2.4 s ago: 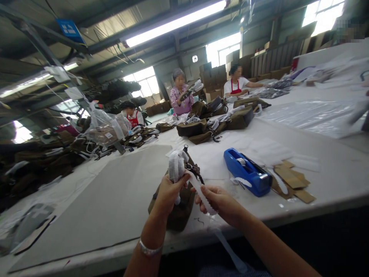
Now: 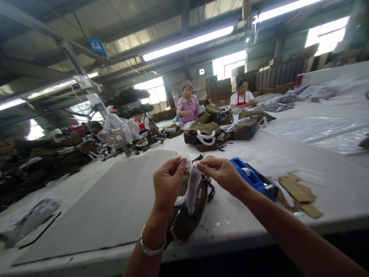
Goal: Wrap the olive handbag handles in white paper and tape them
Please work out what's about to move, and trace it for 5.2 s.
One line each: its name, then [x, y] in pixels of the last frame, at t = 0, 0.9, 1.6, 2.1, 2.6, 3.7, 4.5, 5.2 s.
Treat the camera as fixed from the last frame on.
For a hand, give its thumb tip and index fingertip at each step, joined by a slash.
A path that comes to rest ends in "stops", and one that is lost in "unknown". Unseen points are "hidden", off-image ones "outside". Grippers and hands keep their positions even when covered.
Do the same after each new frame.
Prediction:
olive handbag: [190, 209] [194, 208] [187, 205] [192, 196] [195, 190] [187, 195] [185, 192] [184, 195]
white serrated paper strip: [190, 165] [194, 167] [184, 167] [179, 181] [186, 174] stops
left hand: [187, 161]/[185, 158] [191, 171]/[194, 163] [175, 159]/[171, 151] [183, 161]/[185, 153] [180, 175]/[184, 159] [213, 199]/[209, 191] [211, 194]/[208, 190] [211, 191]/[209, 188]
right hand: [196, 167]/[194, 168] [195, 169]/[196, 162] [201, 178]/[192, 178] [235, 187]/[231, 185] [236, 200]/[232, 198] [224, 197]/[221, 190] [234, 177]/[229, 179] [247, 186]/[245, 188]

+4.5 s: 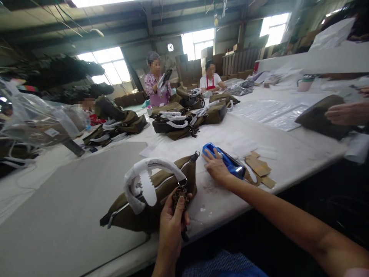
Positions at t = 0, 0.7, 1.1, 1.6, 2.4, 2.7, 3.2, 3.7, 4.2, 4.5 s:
olive handbag: [153, 200] [150, 206] [155, 204] [155, 204] [155, 203] [157, 205] [154, 213] [157, 205] [159, 205] [155, 206]
white tissue paper sheet: hidden [251, 222] [219, 233] [216, 240] [225, 234] [234, 246] [213, 231] [209, 220] [207, 229] [205, 218]
left hand: [185, 196]/[182, 189] [184, 194]/[182, 187] [186, 196]/[182, 187] [185, 197]/[180, 187] [188, 198]/[183, 188] [188, 201]/[185, 204] [196, 211]/[198, 210] [196, 210]/[204, 214] [179, 217]/[184, 206] [189, 204]/[190, 197]
right hand: [208, 165]/[203, 168] [224, 182]/[221, 183] [219, 201]/[218, 178] unknown

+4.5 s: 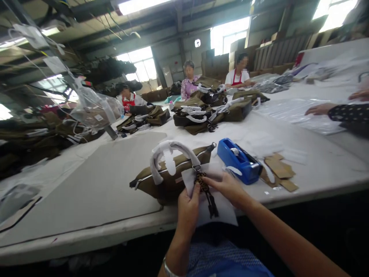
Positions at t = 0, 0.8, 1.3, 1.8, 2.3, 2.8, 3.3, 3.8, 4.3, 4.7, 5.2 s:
white tissue paper sheet: [212, 196] [201, 197] [196, 197] [195, 179] [194, 180] [195, 197] [197, 200] stops
left hand: [199, 183]/[200, 180] [197, 185]/[199, 183] [190, 186]/[186, 178] [195, 194]/[197, 183] [199, 202]/[205, 189] [177, 203]/[180, 196] [196, 184]/[194, 181] stops
right hand: [202, 179]/[198, 174] [201, 183]/[203, 188] [195, 179]/[201, 186] [197, 181]/[202, 189] [194, 179]/[195, 181] [194, 177]/[196, 182] [220, 168]/[218, 166] [246, 155]/[245, 159] [257, 170]/[256, 172] [249, 181]/[249, 181] [194, 177]/[199, 186]

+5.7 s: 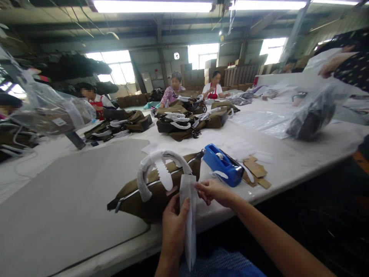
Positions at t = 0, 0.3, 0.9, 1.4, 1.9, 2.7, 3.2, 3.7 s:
left hand: [189, 196]/[187, 192] [189, 195]/[186, 189] [191, 192]/[187, 189] [193, 196]/[189, 192] [192, 216]/[187, 210] [191, 213]/[186, 210] [195, 217]/[189, 209] [194, 220]/[190, 210]
right hand: [194, 183]/[201, 197] [202, 183]/[198, 182] [195, 232]/[194, 217] [195, 225]/[198, 228] [233, 162]/[233, 162] [241, 171]/[241, 176] [197, 217]/[200, 224] [191, 217]/[198, 223]

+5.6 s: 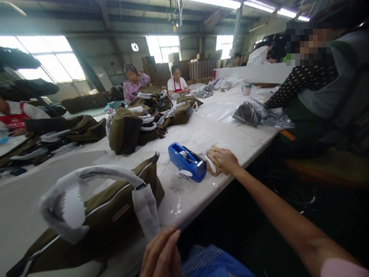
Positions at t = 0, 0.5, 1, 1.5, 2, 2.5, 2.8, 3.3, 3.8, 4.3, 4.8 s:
olive handbag: [98, 227] [98, 227] [98, 227] [98, 227] [98, 227] [98, 227] [98, 227] [95, 238] [76, 253] [30, 269] [30, 269]
brown cardboard hang tag: [215, 158] [218, 158] [218, 160] [222, 167] [226, 179] [234, 199] [198, 244] [157, 249] [116, 255] hidden hidden
right hand: [215, 155]/[213, 152] [212, 151]/[211, 152] [209, 154]/[211, 154] [228, 137]/[227, 140] [238, 137]/[236, 140] [219, 186]/[214, 186] [186, 217]/[177, 200] [117, 212]/[121, 211] [79, 240]/[67, 243] [118, 222]/[106, 220] [115, 231]/[105, 231]

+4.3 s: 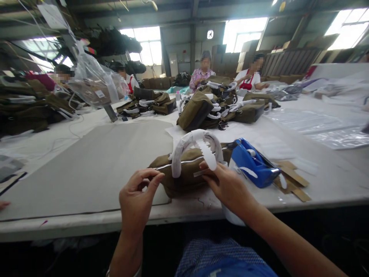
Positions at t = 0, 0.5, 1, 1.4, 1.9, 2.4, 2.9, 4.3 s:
left hand: [162, 175]/[159, 175] [182, 175]/[181, 176] [185, 174]/[184, 172] [187, 174]/[188, 170] [187, 175]/[189, 167] [188, 176]/[190, 168] [189, 175]/[190, 170] [177, 163]/[178, 155]
right hand: [206, 174]/[199, 168] [199, 178]/[192, 175] [198, 169]/[196, 171] [195, 169]/[195, 167] [196, 170]/[192, 162] [196, 171]/[193, 162] [195, 172]/[192, 165] [202, 162]/[203, 148]

